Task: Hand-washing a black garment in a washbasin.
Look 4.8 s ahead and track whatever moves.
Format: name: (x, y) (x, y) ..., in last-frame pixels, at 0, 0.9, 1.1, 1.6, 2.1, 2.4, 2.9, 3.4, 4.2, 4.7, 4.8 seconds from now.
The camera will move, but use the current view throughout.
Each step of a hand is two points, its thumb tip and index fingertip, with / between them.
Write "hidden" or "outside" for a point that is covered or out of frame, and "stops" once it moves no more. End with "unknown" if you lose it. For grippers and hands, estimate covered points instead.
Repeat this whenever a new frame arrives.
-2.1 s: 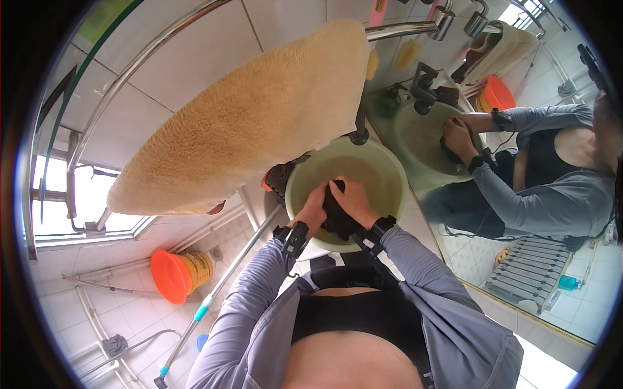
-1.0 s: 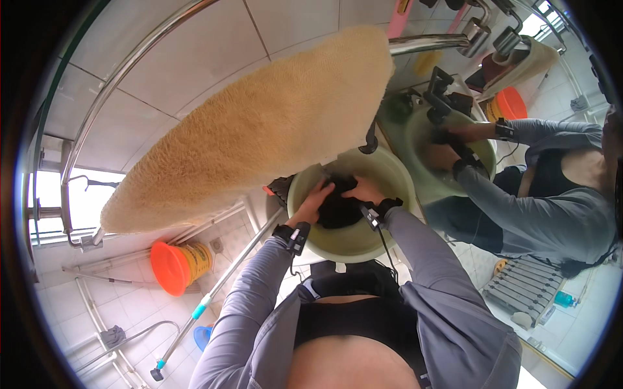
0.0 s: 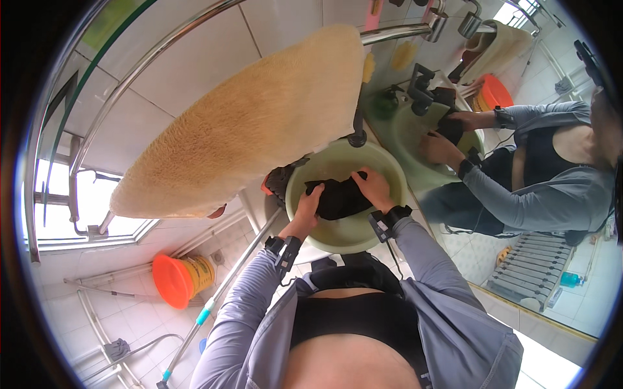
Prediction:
black garment: (341, 198) (344, 197) (325, 206) (338, 207) (338, 195) (340, 199) (323, 201) (328, 205) (341, 206) (329, 209) (326, 209)
left hand: (325, 188)/(322, 186) (336, 192)/(329, 181) (315, 181)/(320, 181) (328, 188)/(335, 192) (321, 196)/(311, 187) (337, 210)/(327, 188) (313, 178)/(322, 177) (324, 192)/(330, 186) (330, 211)/(327, 189) (318, 185)/(324, 187) (319, 194)/(322, 185)
right hand: (354, 174)/(361, 173) (344, 179)/(348, 173) (319, 193)/(321, 190) (338, 181)/(342, 181) (356, 180)/(365, 169) (343, 196)/(346, 180) (315, 202)/(321, 191) (325, 188)/(329, 184) (344, 193)/(348, 177) (321, 197)/(324, 191) (312, 209)/(316, 201)

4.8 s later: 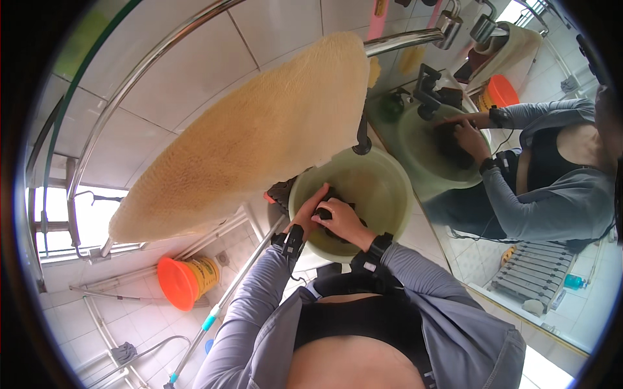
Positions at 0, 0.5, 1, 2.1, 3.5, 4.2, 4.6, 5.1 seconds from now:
black garment: (332, 215) (338, 216) (348, 206) (341, 216) (347, 208) (339, 215) (346, 204) (352, 203)
left hand: (325, 199)/(327, 189) (336, 201)/(338, 194) (337, 210)/(326, 192) (337, 207)/(344, 193) (341, 192)/(337, 191) (331, 191)/(342, 192) (317, 193)/(324, 195) (346, 224)/(339, 197)
right hand: (318, 216)/(321, 207) (336, 189)/(340, 188) (356, 190)/(359, 175) (326, 209)/(330, 206) (353, 193)/(358, 178) (337, 193)/(343, 186) (370, 177)/(372, 174) (354, 221)/(347, 193)

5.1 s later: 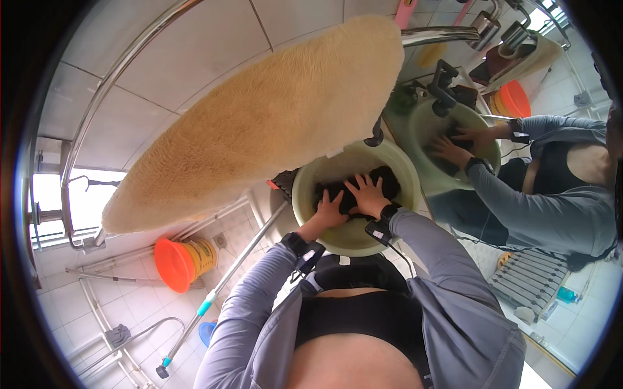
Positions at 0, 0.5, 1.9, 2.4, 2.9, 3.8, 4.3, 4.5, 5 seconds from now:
black garment: (352, 194) (342, 196) (344, 194) (345, 193) (342, 208) (346, 195) (338, 194) (338, 190) (338, 207)
left hand: (346, 215)/(340, 186) (337, 187)/(330, 179) (336, 208)/(321, 180) (333, 208)/(332, 193) (337, 175)/(349, 177) (332, 196)/(318, 186) (334, 213)/(333, 190) (340, 192)/(334, 177) (334, 193)/(338, 181)
right hand: (353, 212)/(348, 182) (347, 189)/(350, 177) (355, 183)/(361, 164) (352, 185)/(353, 175) (326, 213)/(333, 203) (369, 179)/(373, 173) (345, 187)/(348, 173) (343, 182)/(347, 172) (323, 204)/(329, 196)

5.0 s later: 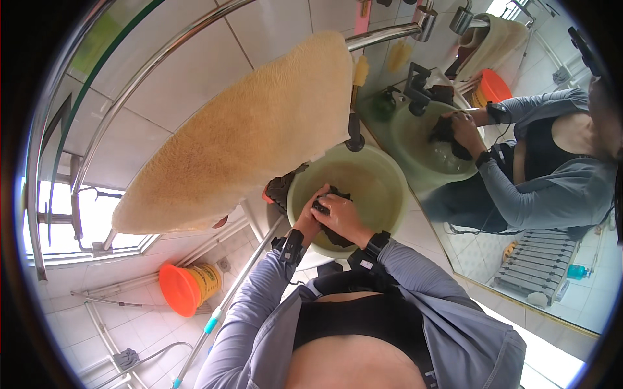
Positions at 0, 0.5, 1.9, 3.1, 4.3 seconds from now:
black garment: (331, 214) (337, 202) (333, 215) (373, 186) (374, 154)
left hand: (325, 202)/(328, 190) (320, 198)/(317, 196) (325, 194)/(336, 193) (336, 203)/(329, 186) (290, 143)/(294, 126)
right hand: (315, 212)/(321, 204) (345, 180)/(349, 177) (326, 200)/(332, 197) (386, 148)/(390, 157) (466, 92)/(459, 63)

